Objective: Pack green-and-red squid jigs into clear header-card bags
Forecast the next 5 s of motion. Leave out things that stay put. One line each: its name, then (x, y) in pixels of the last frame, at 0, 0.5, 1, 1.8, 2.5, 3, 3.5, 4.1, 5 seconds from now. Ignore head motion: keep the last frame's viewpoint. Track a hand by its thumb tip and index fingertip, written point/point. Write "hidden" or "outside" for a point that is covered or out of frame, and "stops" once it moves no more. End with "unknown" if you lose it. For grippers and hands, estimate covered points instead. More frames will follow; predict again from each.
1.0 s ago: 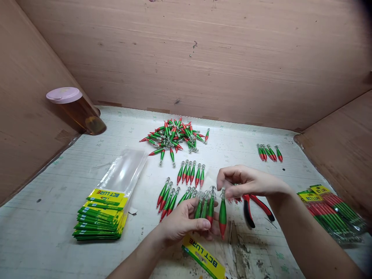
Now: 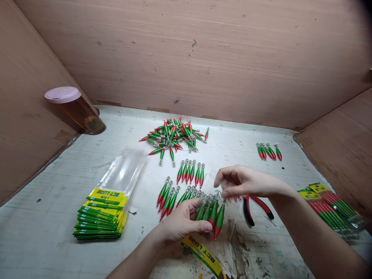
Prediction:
clear header-card bag with squid jigs: (209, 223) (210, 221) (211, 222) (210, 222) (211, 222) (210, 223) (209, 223) (209, 223) (193, 195)
green-and-red squid jig: (220, 220) (221, 217) (220, 219) (220, 220) (222, 224) (221, 223) (219, 223) (221, 222) (199, 195)
left hand: (216, 230)/(216, 213) (216, 225)/(216, 215) (216, 228)/(218, 210) (214, 227)/(217, 216) (214, 223)/(218, 212) (216, 246)/(218, 209) (217, 243)/(219, 212) (218, 246)/(220, 212) (201, 199)/(195, 183)
right hand: (220, 198)/(218, 191) (223, 197)/(222, 194) (218, 199)/(220, 199) (211, 194)/(216, 198) (212, 198)/(226, 208) (232, 209)/(225, 204) (229, 208)/(227, 204) (232, 211)/(228, 206) (224, 171)/(225, 173)

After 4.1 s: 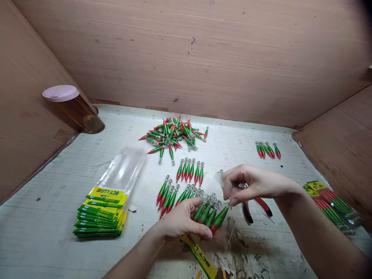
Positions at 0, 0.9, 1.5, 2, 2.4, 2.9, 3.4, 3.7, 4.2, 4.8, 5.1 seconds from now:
clear header-card bag with squid jigs: (208, 220) (192, 193) (192, 190) (200, 207) (200, 208) (203, 211) stops
green-and-red squid jig: (220, 219) (198, 193) (197, 192) (208, 208) (207, 208) (210, 211) (211, 213) (211, 214) (212, 213) (209, 210) (209, 210)
green-and-red squid jig: hidden (224, 186) (222, 190) (219, 172) (215, 197) (218, 202) (219, 210) (219, 212) (218, 214) (215, 213) (215, 214)
left hand: (217, 242)/(219, 210) (200, 197)/(194, 181) (200, 195)/(193, 180) (210, 217)/(207, 195) (210, 214)/(206, 191) (212, 224)/(211, 197) (212, 227)/(213, 199) (213, 228)/(213, 196) (213, 227)/(213, 194) (212, 222)/(210, 195) (212, 221)/(209, 195)
right hand: (230, 208)/(227, 203) (223, 169)/(224, 171) (215, 175)/(222, 176) (223, 153)/(223, 157) (221, 181)/(219, 177) (224, 186)/(220, 182) (230, 198)/(222, 194) (228, 197)/(220, 196) (224, 195)/(221, 194) (226, 189)/(220, 191) (221, 189)/(217, 193)

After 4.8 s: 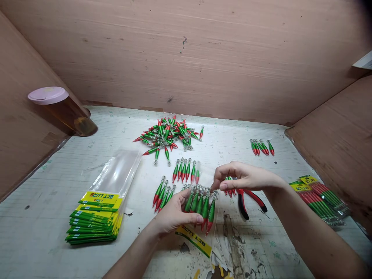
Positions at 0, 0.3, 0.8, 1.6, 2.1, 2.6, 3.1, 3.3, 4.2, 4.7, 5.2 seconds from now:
clear header-card bag with squid jigs: (200, 212) (200, 212) (201, 213) (200, 214) (200, 213) (201, 215) (201, 212) (201, 213) (202, 215) (206, 222) (203, 213)
green-and-red squid jig: (205, 209) (205, 209) (205, 211) (205, 212) (204, 208) (206, 212) (205, 211) (205, 211) (206, 216) (210, 222) (209, 213)
green-and-red squid jig: (211, 212) (211, 213) (211, 214) (211, 223) (210, 218) (212, 221) (210, 220) (211, 220) (212, 219) (215, 223) (215, 214)
left hand: (207, 222)/(206, 194) (207, 221)/(205, 195) (207, 222)/(206, 196) (210, 231)/(205, 193) (208, 226)/(205, 188) (209, 221)/(206, 196) (207, 217)/(205, 194) (208, 218)/(206, 199) (205, 209)/(207, 200) (205, 203)/(205, 203) (202, 200)/(201, 191)
right hand: (220, 188)/(215, 190) (216, 188)/(212, 192) (214, 187)/(212, 195) (210, 182)/(218, 197) (214, 181)/(219, 188) (218, 186)/(213, 190) (212, 192)/(218, 199) (215, 194)/(218, 200) (215, 193)/(213, 198) (219, 199)/(219, 208) (212, 187)/(204, 188)

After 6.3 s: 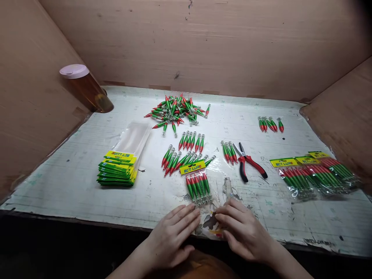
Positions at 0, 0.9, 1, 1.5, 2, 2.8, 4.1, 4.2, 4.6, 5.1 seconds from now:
clear header-card bag with squid jigs: (198, 187) (196, 195) (196, 193) (199, 197) (197, 195) stops
left hand: (190, 244)/(205, 219) (198, 222)/(202, 219) (196, 222)/(202, 222) (188, 227)/(196, 226) (186, 216)/(189, 221) (188, 215)/(192, 221) (186, 211)/(187, 211) (187, 210)/(188, 209) (187, 208)/(189, 212) (184, 202)/(186, 210)
right hand: (223, 228)/(211, 222) (214, 222)/(216, 231) (246, 203)/(238, 208) (219, 233)/(207, 222) (213, 221)/(207, 217) (211, 218)/(211, 220) (214, 210)/(213, 216) (213, 210)/(211, 216) (213, 205)/(213, 215) (213, 198)/(215, 209)

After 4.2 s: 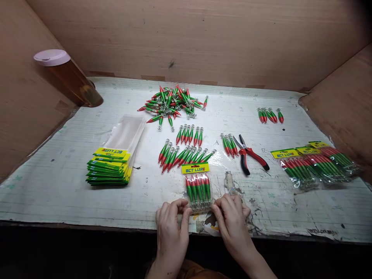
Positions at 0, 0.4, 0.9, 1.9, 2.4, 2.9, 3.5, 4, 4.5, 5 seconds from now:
clear header-card bag with squid jigs: (198, 189) (198, 189) (198, 188) (231, 179) (341, 153) (335, 141) stops
clear bag with yellow header card: (123, 138) (123, 138) (123, 138) (123, 138) (123, 138) (123, 138) (123, 138) (123, 141) (149, 142) (187, 142)
left hand: (187, 208)/(188, 206) (187, 205)/(189, 209) (184, 199)/(186, 208) unknown
right hand: (215, 206)/(213, 212) (214, 201)/(214, 211) (214, 194)/(216, 204) (245, 185)/(246, 183) outside (282, 155)/(264, 181) unknown

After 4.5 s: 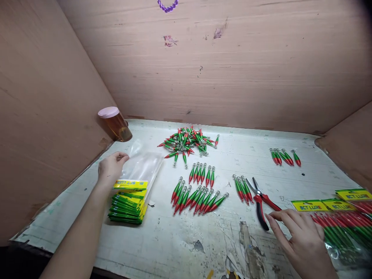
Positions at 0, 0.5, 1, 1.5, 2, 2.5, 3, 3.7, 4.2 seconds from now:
clear bag with yellow header card: (167, 179) (202, 187) (249, 226) (217, 237) (213, 236) (215, 227) (221, 228) (224, 230) (232, 230)
green-and-red squid jig: (248, 190) (248, 190) (248, 190) (248, 190) (253, 187) (235, 178) (224, 191) (219, 204) (218, 215)
right hand: (268, 221)/(269, 219) (230, 212)/(234, 173) (268, 191)/(267, 195) (225, 212)/(230, 220) (249, 183)/(254, 188) (235, 171)/(238, 173) (225, 194)/(228, 191) (229, 190)/(225, 188) (228, 203)/(226, 203)

